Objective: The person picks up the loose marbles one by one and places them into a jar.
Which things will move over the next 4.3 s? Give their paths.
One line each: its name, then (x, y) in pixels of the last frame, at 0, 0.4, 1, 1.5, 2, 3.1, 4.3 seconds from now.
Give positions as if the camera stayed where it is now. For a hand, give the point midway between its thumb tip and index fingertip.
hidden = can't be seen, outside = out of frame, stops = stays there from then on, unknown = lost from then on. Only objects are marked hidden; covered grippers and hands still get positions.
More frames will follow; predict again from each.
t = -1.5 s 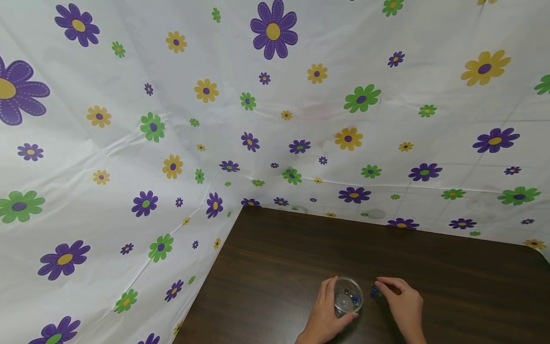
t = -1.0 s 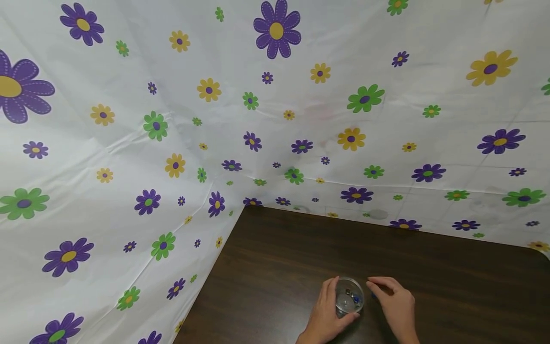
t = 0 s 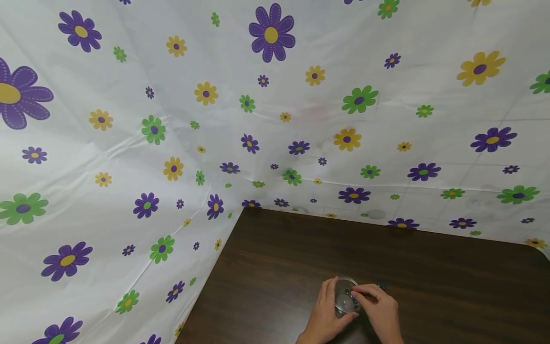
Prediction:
right hand: (357, 291) (357, 291) (357, 292) (357, 291) (356, 294) (355, 294) (393, 296)

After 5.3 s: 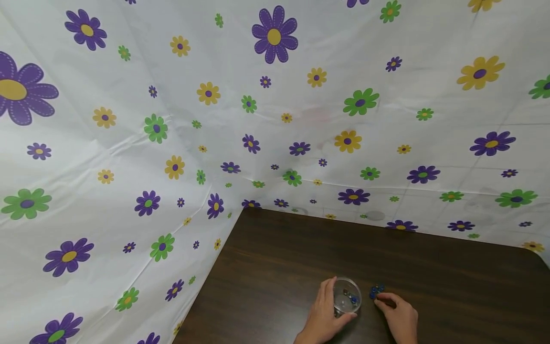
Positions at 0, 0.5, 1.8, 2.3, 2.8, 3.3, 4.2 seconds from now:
dark glass marble: hidden (374, 297) (375, 292) (371, 285) (356, 286) (352, 289) (348, 292)
right hand: (382, 301) (379, 300) (381, 296) (376, 286) (361, 286) (356, 288) (353, 293)

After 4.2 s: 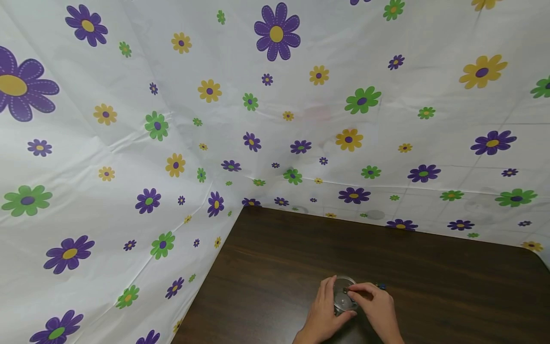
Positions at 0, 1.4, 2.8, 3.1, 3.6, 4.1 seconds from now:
right hand: (353, 291) (357, 289) (390, 290) (391, 292) (391, 293) (388, 296)

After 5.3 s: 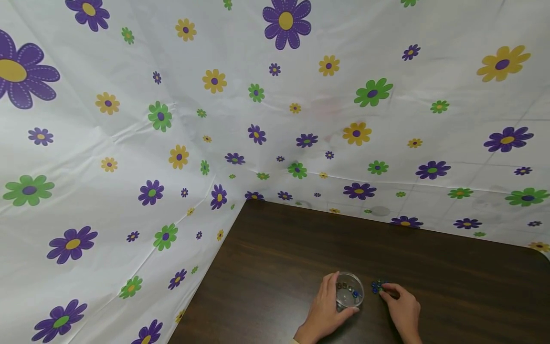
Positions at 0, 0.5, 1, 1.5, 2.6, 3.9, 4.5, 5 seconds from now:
green glass marble: (382, 289) (380, 288) (381, 287) (384, 287) (366, 278) (353, 281) hidden hidden
right hand: (387, 292) (387, 292) (386, 291) (391, 289) (370, 279) (358, 281) (361, 279) (378, 276)

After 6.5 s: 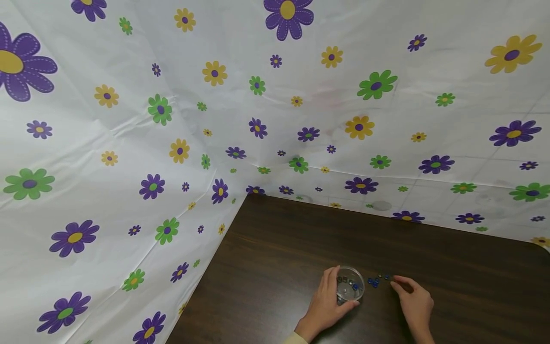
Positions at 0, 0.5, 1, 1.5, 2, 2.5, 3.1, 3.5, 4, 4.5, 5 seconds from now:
blue glass marble: (387, 278) (387, 278) (387, 278) (386, 276) (385, 276) (385, 274) (383, 270) (366, 270) (352, 278) stops
right hand: (400, 283) (398, 280) (394, 279) (393, 278) (392, 278) (393, 277) (390, 271) (372, 271) (357, 279) stops

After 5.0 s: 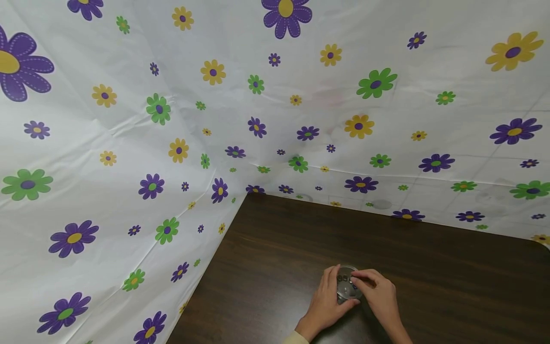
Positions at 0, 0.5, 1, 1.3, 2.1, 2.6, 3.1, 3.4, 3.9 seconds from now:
right hand: (357, 278) (356, 278) (356, 278) (356, 278) (355, 278) (362, 274) (379, 273) (388, 275) (395, 281)

